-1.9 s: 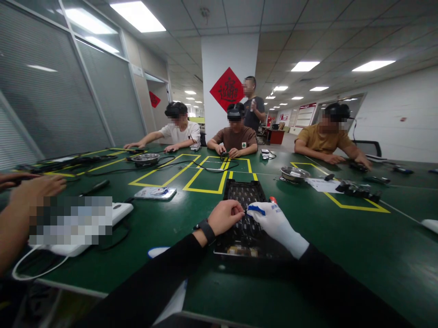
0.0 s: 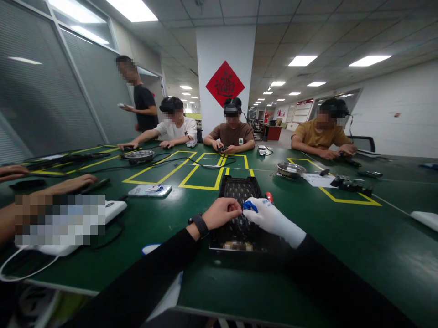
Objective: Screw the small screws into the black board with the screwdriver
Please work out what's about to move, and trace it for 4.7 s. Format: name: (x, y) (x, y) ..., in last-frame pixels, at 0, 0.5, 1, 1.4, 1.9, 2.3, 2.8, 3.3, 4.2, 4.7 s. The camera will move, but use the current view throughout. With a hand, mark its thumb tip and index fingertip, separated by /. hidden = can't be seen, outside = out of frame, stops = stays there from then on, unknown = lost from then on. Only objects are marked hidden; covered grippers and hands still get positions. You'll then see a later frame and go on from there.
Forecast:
red and black screwdriver: (270, 198) (270, 198) (270, 198) (270, 198) (270, 198) (271, 202) (292, 180) (265, 182) (258, 182) (260, 184)
left hand: (241, 212)/(240, 214) (248, 216)/(242, 229) (244, 206)/(243, 231) (244, 209)/(244, 233) (243, 208)/(244, 233) (234, 197)/(238, 199) (219, 204)/(229, 194) (245, 209)/(246, 212) (248, 218)/(246, 224) (249, 221)/(248, 225)
right hand: (246, 211)/(250, 213) (254, 234)/(255, 235) (250, 236)/(250, 238) (247, 234)/(248, 233) (248, 226)/(250, 225) (267, 198)/(276, 198) (288, 174)/(282, 179) (263, 183)/(261, 180) (260, 185)/(252, 185) (261, 185)/(252, 186)

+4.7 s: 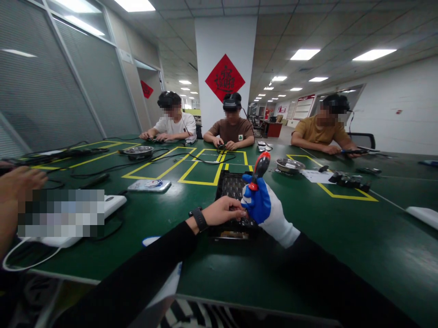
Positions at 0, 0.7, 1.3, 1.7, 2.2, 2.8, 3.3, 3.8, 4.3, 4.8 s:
right hand: (259, 180)/(250, 181) (256, 181)/(250, 179) (257, 182)/(251, 181) (261, 181)/(250, 180) (259, 182)/(255, 186) (252, 185)/(252, 188) (256, 183)/(251, 183) stops

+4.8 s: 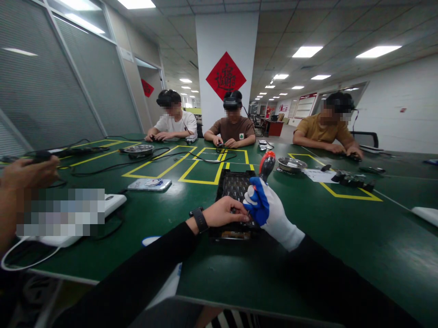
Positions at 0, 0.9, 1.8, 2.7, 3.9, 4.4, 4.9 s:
red and black screwdriver: (263, 177) (262, 176) (258, 176) (273, 193) (267, 199) stops
left hand: (248, 220)/(248, 219) (248, 217)/(249, 220) (248, 218)/(250, 219) (243, 197)/(244, 202) (240, 199)/(239, 206) (239, 197)/(238, 205) (237, 196)/(224, 201)
right hand: (259, 180)/(255, 185) (257, 182)/(254, 183) (260, 180)/(253, 179) (269, 184)/(271, 194) unknown

